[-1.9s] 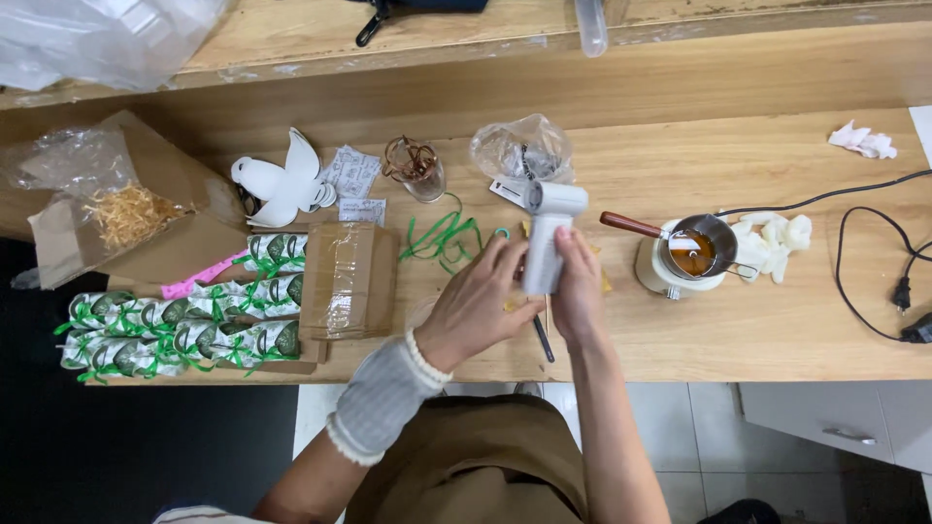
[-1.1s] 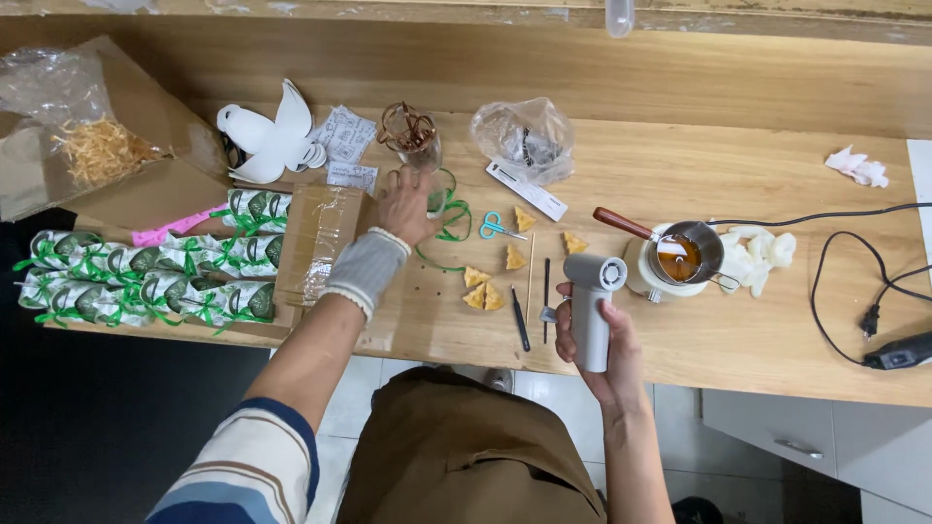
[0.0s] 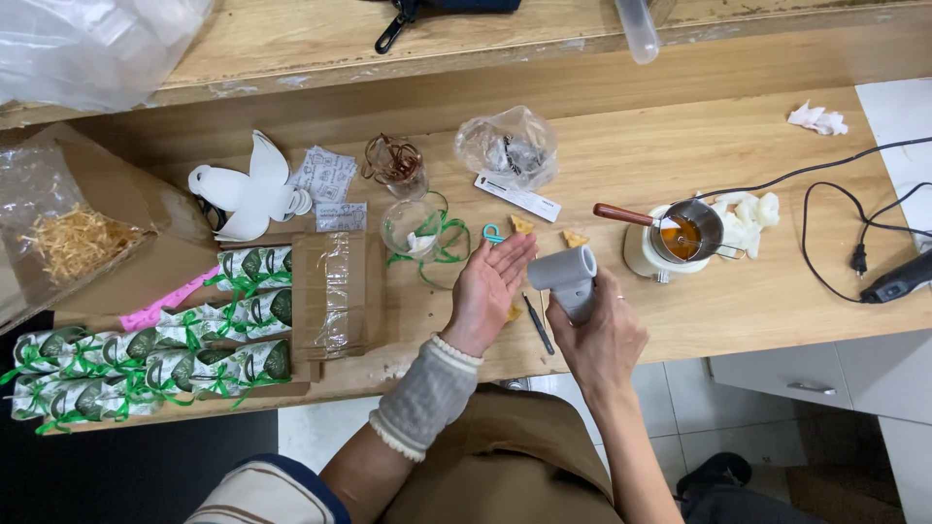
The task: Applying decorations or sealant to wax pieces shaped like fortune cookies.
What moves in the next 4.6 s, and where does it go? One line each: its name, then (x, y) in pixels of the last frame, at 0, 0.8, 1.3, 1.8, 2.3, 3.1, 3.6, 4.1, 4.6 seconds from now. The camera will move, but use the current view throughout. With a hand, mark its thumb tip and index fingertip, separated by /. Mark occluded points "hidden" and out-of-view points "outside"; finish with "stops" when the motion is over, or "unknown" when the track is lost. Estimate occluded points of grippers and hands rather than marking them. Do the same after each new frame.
small grey handheld fan: (569, 282) (574, 281) (594, 287) (625, 301) (682, 339) (601, 292) (572, 323) (624, 343) (605, 335)
yellow triangular wax piece: (521, 224) (521, 224) (521, 224) (521, 224) (523, 230) (504, 266) (456, 269) (491, 256) (492, 253)
left hand: (483, 240)/(523, 235) (480, 231)/(522, 233) (490, 229)/(527, 232) (547, 262)/(546, 252) (531, 246)/(512, 214) (513, 291)/(501, 239) (416, 243)/(451, 216) (460, 227)/(497, 211) (461, 226)/(499, 212)
right hand: (553, 297)/(596, 270) (556, 296)/(598, 269) (575, 300)/(616, 280) (602, 312)/(646, 301) (656, 340)/(710, 337) (566, 287)/(583, 285) (546, 323)/(551, 309) (697, 317)/(598, 289) (672, 307)/(603, 324)

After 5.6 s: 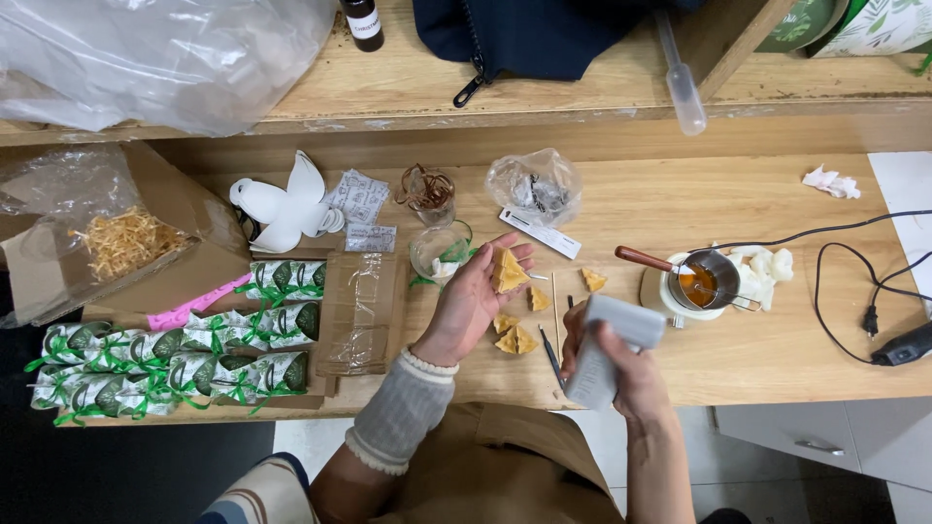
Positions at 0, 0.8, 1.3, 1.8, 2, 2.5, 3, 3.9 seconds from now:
small grey handheld fan: (609, 345) (566, 302) (577, 289) (573, 285) (581, 273) (543, 257) (553, 291) (589, 439)
yellow triangular wax piece: (510, 272) (521, 267) (524, 258) (534, 241) (534, 236) (499, 217) (495, 244) (529, 371)
left hand: (484, 246)/(516, 237) (500, 238)/(538, 237) (502, 228)/(539, 229) (515, 221)/(544, 207) (515, 223)/(541, 210) (479, 207)/(509, 206) (473, 231)/(501, 226) (513, 352)/(526, 341)
right hand: (608, 329)/(581, 328) (537, 310)/(556, 297) (554, 305)/(568, 289) (555, 298)/(571, 287) (559, 283)/(570, 272) (523, 263)/(538, 254) (527, 300)/(547, 292) (565, 456)/(577, 437)

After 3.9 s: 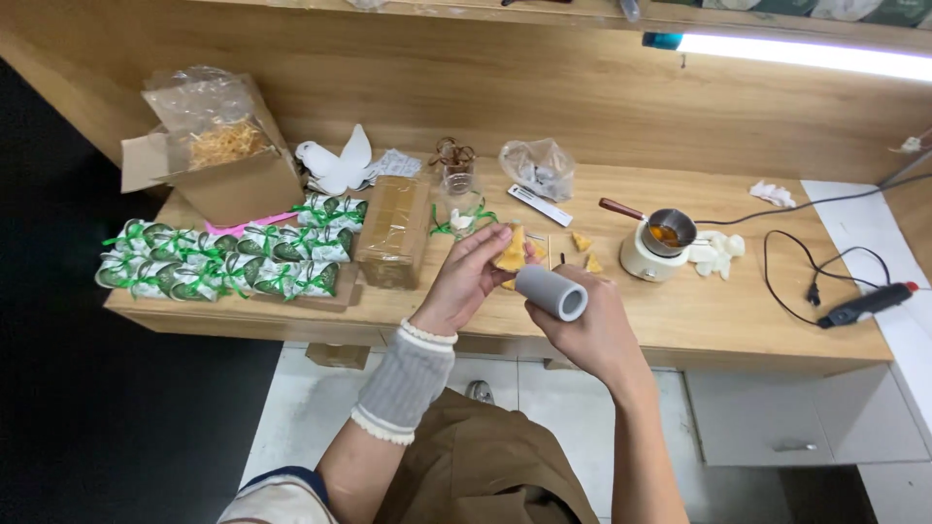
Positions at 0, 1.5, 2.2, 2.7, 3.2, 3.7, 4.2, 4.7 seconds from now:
small grey handheld fan: (552, 294) (535, 287) (522, 299) (535, 281) (520, 288) (529, 289) (518, 290) (520, 300)
yellow triangular wax piece: (511, 253) (497, 268) (493, 265) (496, 268) (485, 263) (488, 269) (490, 270) (494, 281)
left hand: (499, 234)/(511, 231) (489, 250)/(509, 246) (480, 248)/(505, 243) (482, 249)/(506, 244) (453, 237)/(498, 237) (461, 240)/(504, 239) (466, 240)/(507, 241) (487, 231)/(518, 255)
right hand: (530, 306)/(543, 295) (514, 307)/(527, 295) (512, 304)/(526, 295) (518, 295)/(536, 290) (508, 297)/(522, 289) (510, 305)/(525, 292) (508, 303)/(519, 282) (517, 311)/(527, 295)

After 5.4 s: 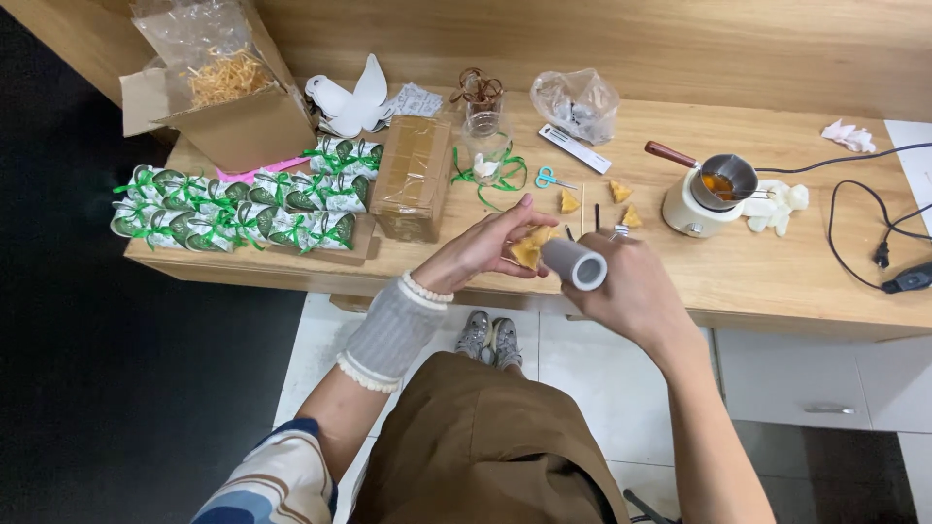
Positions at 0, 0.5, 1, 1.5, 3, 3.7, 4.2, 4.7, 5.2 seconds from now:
small grey handheld fan: (574, 265) (568, 263) (559, 269) (570, 261) (567, 263) (576, 250) (585, 255) (567, 243) (540, 260)
yellow triangular wax piece: (527, 250) (527, 242) (523, 220) (529, 239) (514, 250) (529, 244) (537, 229) (524, 222) (496, 212)
left hand: (522, 198)/(553, 225) (515, 197)/(555, 216) (476, 185)/(523, 191) (515, 206)/(549, 206) (500, 207)/(542, 239) (510, 205)/(552, 224) (518, 224)/(541, 206) (510, 220)/(530, 199) (475, 213)/(488, 184)
right hand: (564, 284)/(574, 263) (565, 276)/(575, 257) (551, 279)/(567, 261) (555, 277)/(570, 259) (557, 284)/(565, 264) (556, 276)/(569, 256) (561, 269)/(574, 258) (547, 254)/(563, 242) (524, 265)/(542, 254)

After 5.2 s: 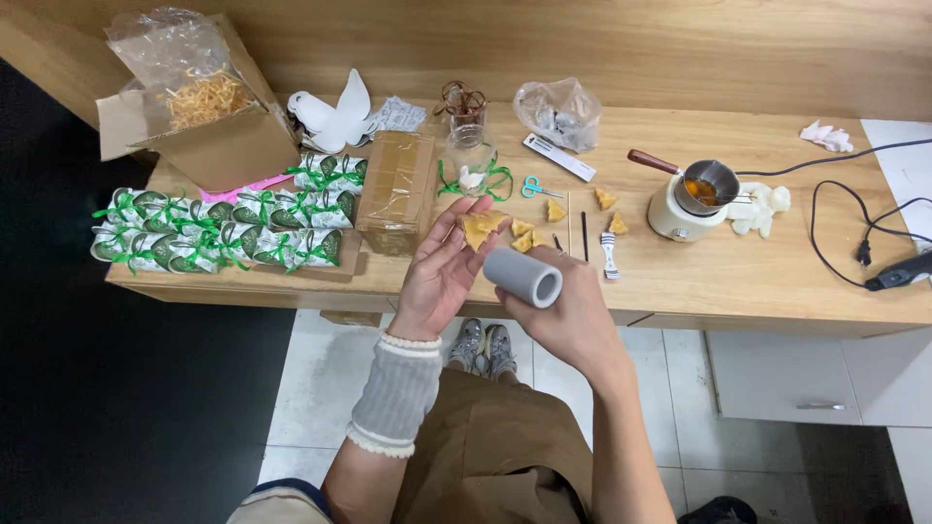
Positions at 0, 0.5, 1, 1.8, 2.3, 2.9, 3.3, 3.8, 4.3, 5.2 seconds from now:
small grey handheld fan: (523, 278) (548, 277) (554, 230) (607, 238) (557, 269) (560, 263) (564, 266) (558, 276) (560, 278) (523, 272)
yellow triangular wax piece: (479, 229) (488, 234) (497, 206) (512, 199) (490, 216) (503, 227) (505, 233) (504, 233) (503, 234) (471, 247)
left hand: (457, 230)/(470, 201) (467, 234)/(479, 204) (478, 203)/(493, 174) (488, 199)/(507, 174) (467, 214)/(484, 186) (478, 225)/(497, 197) (482, 232)/(500, 204) (482, 233)/(502, 204) (482, 232)/(501, 204) (438, 209)/(493, 218)
right hand: (506, 284)/(525, 272) (523, 283)/(537, 273) (538, 240)/(551, 228) (582, 245)/(585, 240) (531, 275)/(542, 265) (529, 280)/(543, 267) (535, 275)/(547, 265) (533, 280)/(546, 271) (535, 281)/(548, 271) (502, 295)/(512, 279)

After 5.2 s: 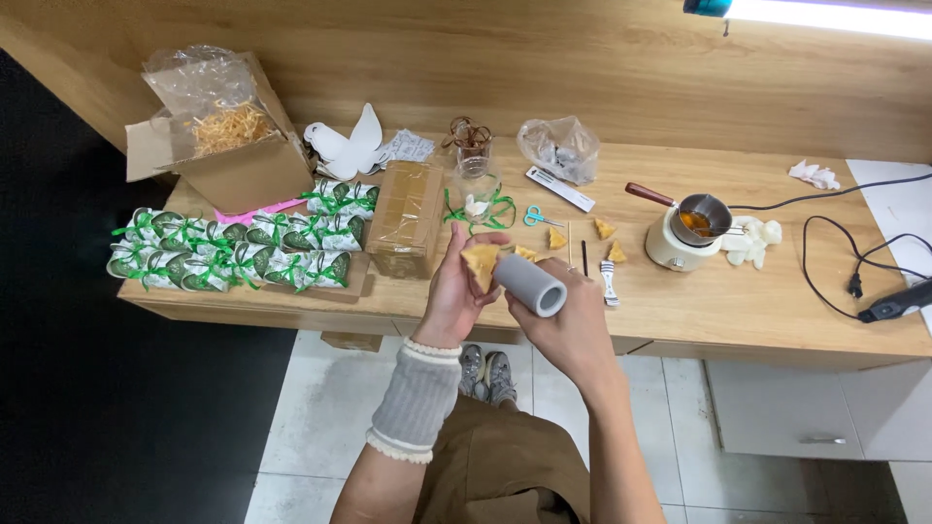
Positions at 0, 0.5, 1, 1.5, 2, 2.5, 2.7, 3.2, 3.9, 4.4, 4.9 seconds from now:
small grey handheld fan: (530, 285) (526, 288) (521, 273) (522, 270) (542, 263) (540, 269) (512, 289) (515, 291) (541, 271) (537, 305) (545, 305)
yellow triangular wax piece: (481, 263) (482, 271) (481, 266) (485, 269) (495, 250) (491, 253) (492, 250) (493, 252) (495, 257) (501, 284) (502, 281)
left hand: (451, 227)/(502, 237) (461, 224)/(498, 260) (466, 224)/(490, 258) (478, 229)/(494, 258) (460, 231)/(498, 219) (446, 231)/(489, 219) (463, 232)/(499, 216) (468, 234)/(501, 218) (470, 234)/(503, 220) (505, 306)/(508, 270) (511, 290)/(502, 267)
right hand: (510, 307)/(520, 292) (510, 308)/(518, 293) (509, 305)/(516, 282) (516, 301)/(521, 279) (519, 289)/(532, 274) (515, 285)/(530, 275) (507, 292)/(523, 279) (508, 296)/(524, 282) (515, 291)/(531, 280) (523, 312)/(534, 305) (536, 309)/(545, 307)

